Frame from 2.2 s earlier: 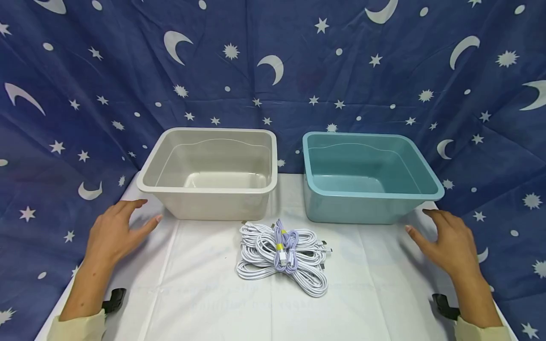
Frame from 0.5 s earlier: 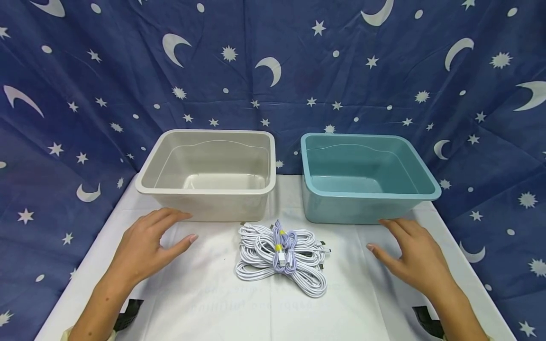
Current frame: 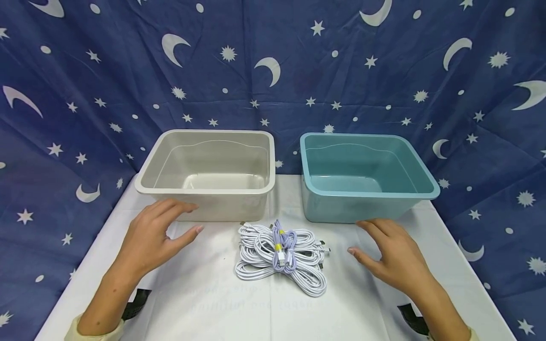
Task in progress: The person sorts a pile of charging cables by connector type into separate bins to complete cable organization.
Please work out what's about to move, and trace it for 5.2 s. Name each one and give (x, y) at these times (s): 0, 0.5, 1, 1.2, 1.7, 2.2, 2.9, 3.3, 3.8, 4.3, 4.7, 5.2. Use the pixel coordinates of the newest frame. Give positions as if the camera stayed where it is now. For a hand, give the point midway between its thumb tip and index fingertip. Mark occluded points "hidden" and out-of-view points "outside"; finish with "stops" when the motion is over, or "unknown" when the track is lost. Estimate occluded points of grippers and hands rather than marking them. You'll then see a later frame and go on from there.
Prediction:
small purple cable with yellow tie: (283, 234) (283, 234) (283, 234) (283, 234) (283, 234) (283, 234) (282, 233) (282, 233) (282, 232) (283, 226) (285, 220) (286, 215)
left hand: (198, 220) (205, 209) (204, 198) (202, 195) (196, 193) stops
right hand: (353, 238) (331, 237) (313, 236) (305, 235) (291, 231) (283, 234) (282, 242) (283, 241) (281, 238) (283, 231) (287, 226) (290, 221)

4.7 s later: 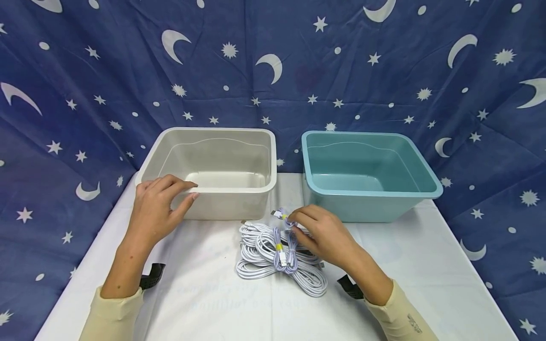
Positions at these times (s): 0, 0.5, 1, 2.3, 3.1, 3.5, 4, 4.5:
small purple cable with yellow tie: (287, 219) (287, 214) (285, 203) hidden (256, 181) stops
right hand: (289, 225) (292, 220) (291, 210) (265, 183) (280, 204) (288, 213) (292, 225) (293, 231)

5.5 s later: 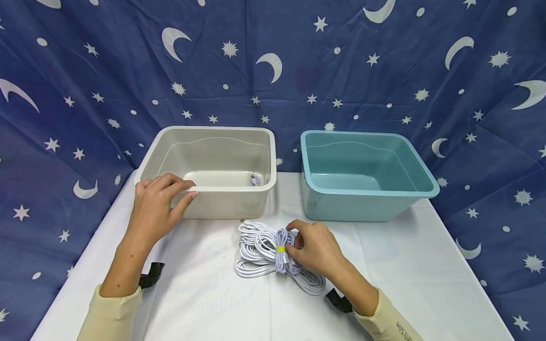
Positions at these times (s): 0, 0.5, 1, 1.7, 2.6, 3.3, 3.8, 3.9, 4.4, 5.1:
small coiled purple cable: (293, 243) (296, 239) (294, 234) (284, 208) (261, 168) (252, 183) stops
right hand: (287, 239) (293, 230) (289, 224) (279, 197) (256, 157) (260, 162) (276, 189) (277, 195) (284, 217) (283, 240)

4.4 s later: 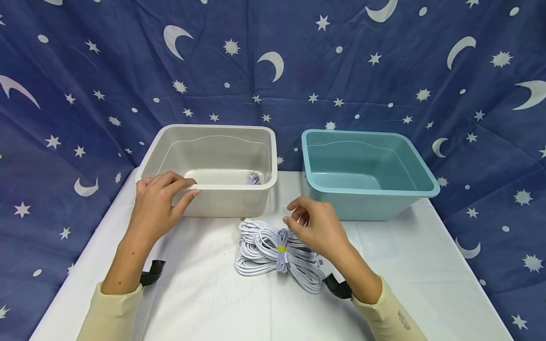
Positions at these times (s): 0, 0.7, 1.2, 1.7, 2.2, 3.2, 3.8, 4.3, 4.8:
small purple cable with yellow tie: (282, 249) (282, 250) (281, 250) (285, 246) (288, 242) (280, 208) (265, 186) (250, 174) (242, 169)
right hand: (285, 215) (284, 239) (281, 243) (286, 246) (286, 244) (277, 209) (261, 187) (245, 173) (239, 168)

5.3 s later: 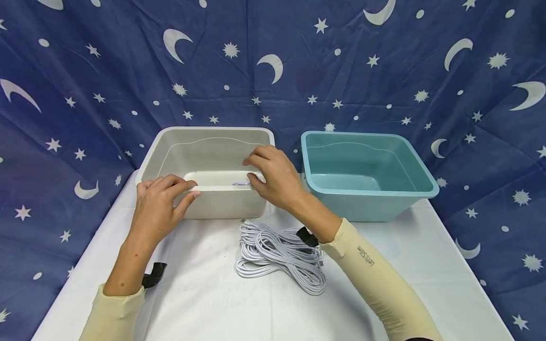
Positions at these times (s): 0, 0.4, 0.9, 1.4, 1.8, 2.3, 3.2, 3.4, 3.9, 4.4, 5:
left hand: (197, 190) (197, 190) (197, 190) (205, 190) (219, 187) (245, 182) (306, 188) (314, 189) (321, 193) stops
right hand: (246, 169) (258, 172) (272, 183) (280, 200) (284, 213) (289, 230) (286, 257) (285, 259) (288, 258) (292, 259) (294, 265)

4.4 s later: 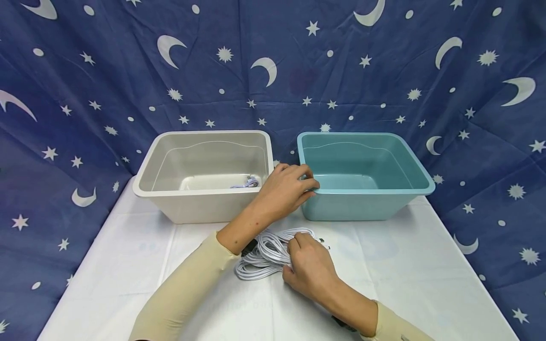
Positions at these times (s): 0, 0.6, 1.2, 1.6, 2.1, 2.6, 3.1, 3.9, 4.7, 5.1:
large coiled white cable: (290, 260) (294, 263) (303, 261) (315, 246) (331, 226) (349, 200) (363, 180) hidden hidden hidden
right hand: (291, 260) (293, 266) (307, 261) (318, 247) (331, 226) (347, 199) (358, 181) (359, 172) (333, 202) (312, 221)

